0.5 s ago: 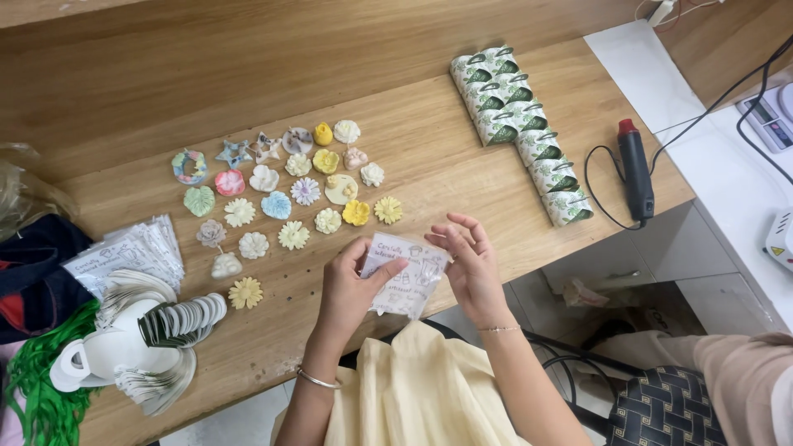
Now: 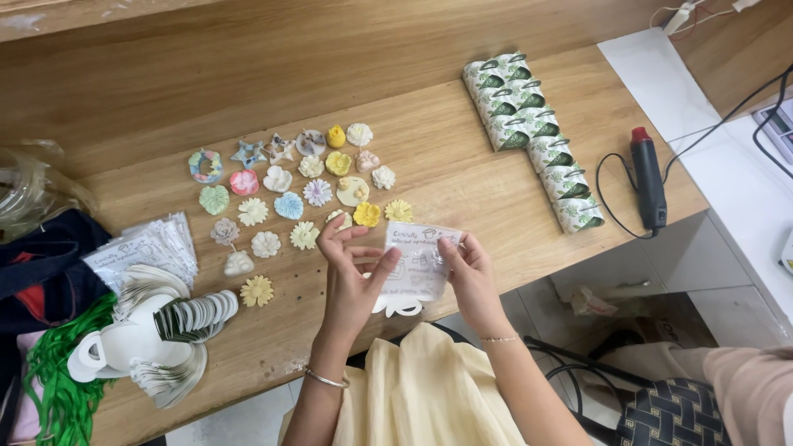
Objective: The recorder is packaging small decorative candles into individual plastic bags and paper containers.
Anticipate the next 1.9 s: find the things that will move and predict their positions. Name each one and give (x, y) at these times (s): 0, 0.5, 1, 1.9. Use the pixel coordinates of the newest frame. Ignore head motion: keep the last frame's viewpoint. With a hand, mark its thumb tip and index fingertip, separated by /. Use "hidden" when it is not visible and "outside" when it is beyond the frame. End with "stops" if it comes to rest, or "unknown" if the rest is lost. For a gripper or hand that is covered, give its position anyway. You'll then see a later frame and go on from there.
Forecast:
small printed clear plastic bag: (415, 261) (368, 278) (105, 251) hidden
left hand: (399, 254)/(349, 218) (338, 263)/(331, 253) (69, 262)/(28, 239) (114, 278)/(95, 239)
right hand: (444, 243)/(440, 245) (388, 242)/(386, 249) (408, 243)/(405, 242) (439, 254)/(437, 253)

